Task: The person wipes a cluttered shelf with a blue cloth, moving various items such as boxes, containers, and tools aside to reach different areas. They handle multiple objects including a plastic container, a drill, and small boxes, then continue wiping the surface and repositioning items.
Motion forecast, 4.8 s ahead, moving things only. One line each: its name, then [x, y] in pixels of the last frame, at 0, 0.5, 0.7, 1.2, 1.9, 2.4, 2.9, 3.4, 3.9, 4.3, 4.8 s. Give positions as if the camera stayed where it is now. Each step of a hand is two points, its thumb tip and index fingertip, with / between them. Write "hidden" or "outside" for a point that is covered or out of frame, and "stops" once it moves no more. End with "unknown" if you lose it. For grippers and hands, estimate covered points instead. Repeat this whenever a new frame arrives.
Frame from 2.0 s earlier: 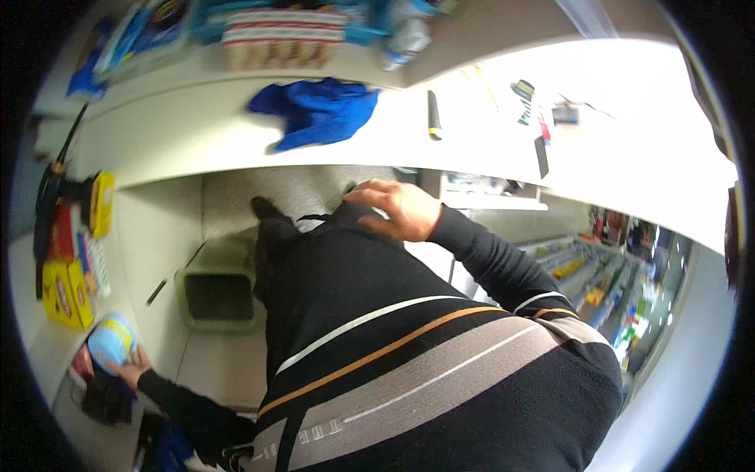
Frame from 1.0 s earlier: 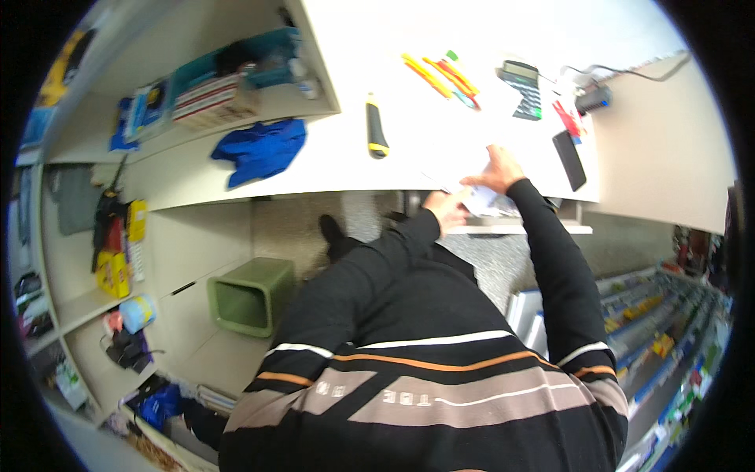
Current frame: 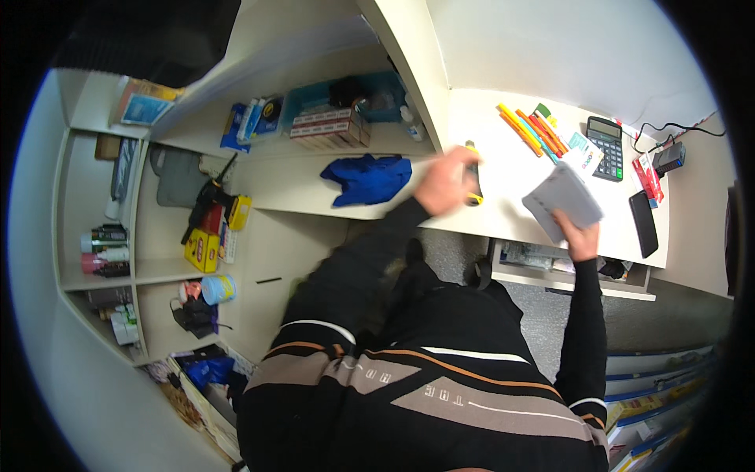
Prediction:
stack of white paper envelopes: [562, 201] [474, 237] [442, 243] [348, 103] [362, 106] stops
black and yellow headlamp: [349, 91] [362, 104] [358, 90] [234, 132] [390, 224] [600, 328] [572, 276] [571, 288] stops
white desk drawer: [566, 271] [566, 271] [566, 271] [566, 271] [566, 271] [570, 270] [559, 288] [549, 287] [564, 286] stops
left hand: [462, 175]/[471, 155] [351, 100]/[370, 99] [351, 95]/[367, 84] [216, 123]/[236, 113] [378, 212]/[403, 220] [492, 278]/[510, 264] [486, 316]/[503, 304] [497, 310]/[499, 295] stops
right hand: [556, 216]/[559, 206] [467, 252]/[484, 231] [433, 256]/[454, 234] [353, 101]/[369, 101] [370, 252]/[399, 203] [605, 323]/[612, 308] [574, 288]/[570, 262] [584, 156]/[589, 138] [636, 179]/[652, 163] [636, 216]/[648, 197] [629, 217]/[640, 192]

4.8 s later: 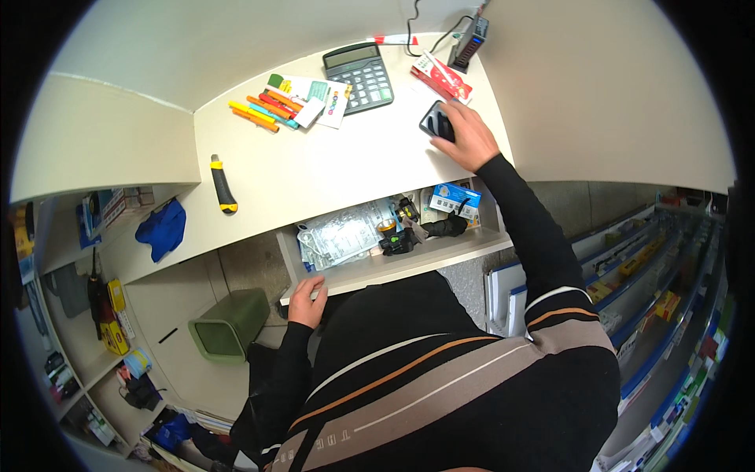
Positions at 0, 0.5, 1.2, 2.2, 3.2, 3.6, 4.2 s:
white desk drawer: [392, 238] [376, 243] [366, 242] [405, 234] [390, 249] [391, 253] [392, 255]
black smartphone: [441, 124] [455, 133] stops
bunch of colored pens: [264, 110] [264, 110] [251, 101] [345, 282] [450, 186] [422, 180] [423, 195]
left hand: [323, 289]/[320, 279] [320, 297]/[316, 286] [302, 305]/[296, 294] [321, 231]/[332, 225] [353, 316]/[361, 303] [355, 318]/[361, 304] [326, 297]/[327, 284]
right hand: [438, 138]/[444, 103] [280, 103]/[298, 73] [273, 109]/[276, 87] [328, 279]/[324, 275] [458, 202]/[463, 188] [434, 191]/[432, 181] [446, 207]/[439, 191]

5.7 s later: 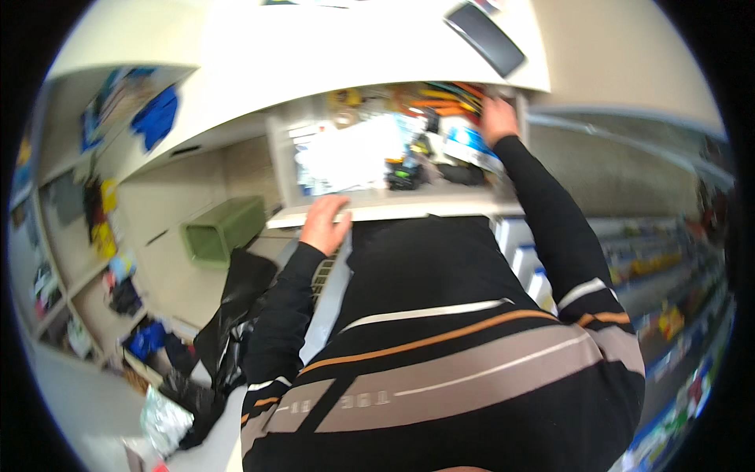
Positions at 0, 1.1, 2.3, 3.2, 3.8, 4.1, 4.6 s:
white desk drawer: [395, 159] [413, 143] [357, 130] stops
blue cloth: [156, 117] [156, 117] [266, 156] [199, 108] [199, 106] stops
white and blue medicine box: [111, 223] [111, 223] [111, 223] [113, 215] [117, 212] [126, 239] [129, 144]
left hand: [348, 216]/[346, 202] [180, 53]/[170, 48] [266, 165]/[264, 144] [128, 217]/[114, 224] [131, 215]/[118, 219] [135, 239]/[133, 245] [124, 161]/[119, 140]
right hand: [484, 114]/[486, 108] [449, 190]/[444, 183] [289, 190]/[271, 140] [258, 113]/[243, 79] [258, 111]/[244, 77] [254, 113]/[235, 81] [254, 120]/[235, 87]

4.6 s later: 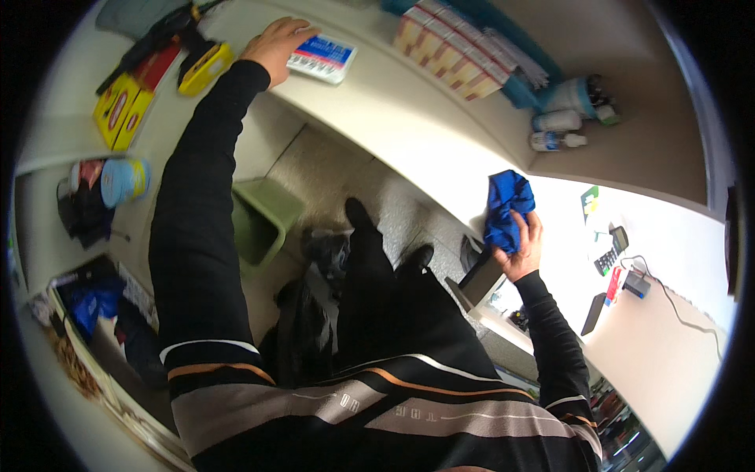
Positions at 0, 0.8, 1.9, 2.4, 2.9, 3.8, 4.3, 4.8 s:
blue cloth: [507, 210] [440, 277] [613, 387] stops
white and blue medicine box: [320, 57] [337, 56] stops
black clamp-on solar work light: hidden hidden hidden hidden hidden hidden [650, 206] [606, 180]
left hand: [276, 59]/[308, 29] [417, 268]/[429, 256] [659, 306]/[701, 187] unknown
right hand: [496, 248]/[513, 212] [446, 286]/[449, 247] [625, 257]/[654, 235] unknown

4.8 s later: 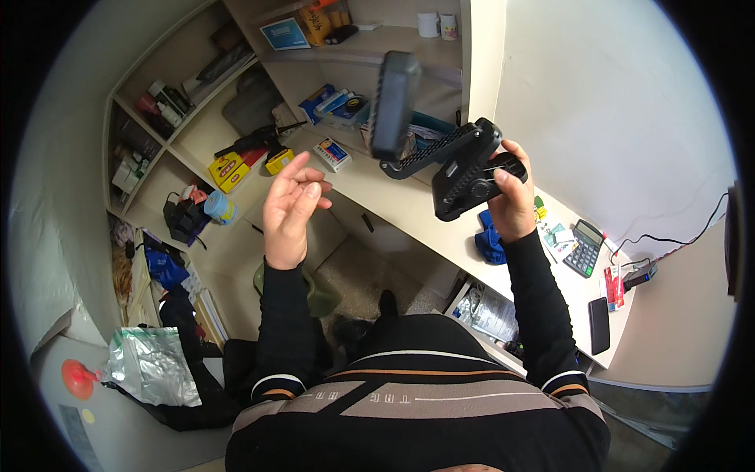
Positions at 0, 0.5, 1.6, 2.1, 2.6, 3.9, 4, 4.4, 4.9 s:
black clamp-on solar work light: [434, 142] [449, 137] [428, 156] [406, 174] [404, 202] [389, 192] [383, 186] stops
left hand: [313, 188]/[307, 154] [410, 196]/[376, 143] [407, 196]/[385, 161] [376, 203]/[338, 158] [383, 215]/[353, 172] [380, 260]/[383, 250] [381, 246]/[386, 241] [372, 219]/[372, 207] [368, 211]/[366, 198]
right hand: [499, 174]/[504, 141] [508, 178]/[494, 152] [488, 195]/[470, 178] [469, 202]/[480, 172] [428, 217]/[441, 173] [388, 198]/[400, 168] [382, 197]/[396, 165] [401, 213]/[415, 192] [395, 211]/[418, 196]

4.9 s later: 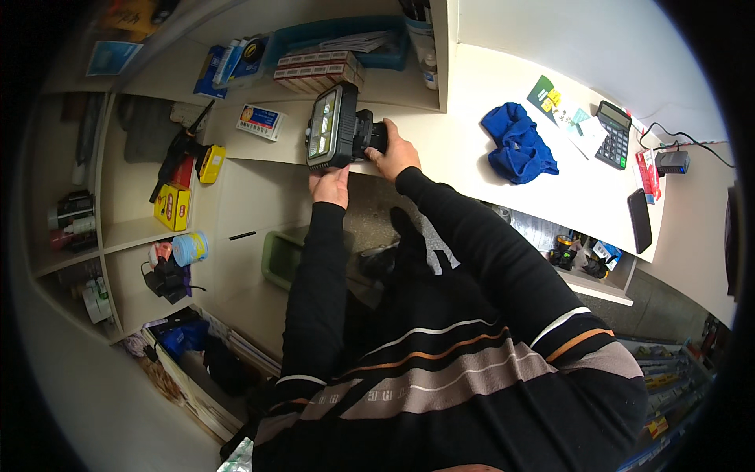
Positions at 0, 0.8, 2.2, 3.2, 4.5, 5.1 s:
blue cloth: [518, 143] [515, 141] [498, 159] [498, 160] [509, 87] [476, 72]
black clamp-on solar work light: [342, 127] [317, 126] [305, 140] outside stops
left hand: [338, 164]/[327, 150] [333, 173]/[324, 164] [321, 156]/[324, 154] outside [335, 315]/[337, 317] [325, 318]/[328, 319]
right hand: [370, 152]/[389, 120] [495, 144]/[503, 117] [491, 166]/[490, 153] [489, 167]/[490, 154] [503, 82]/[503, 77] [457, 57]/[454, 53]

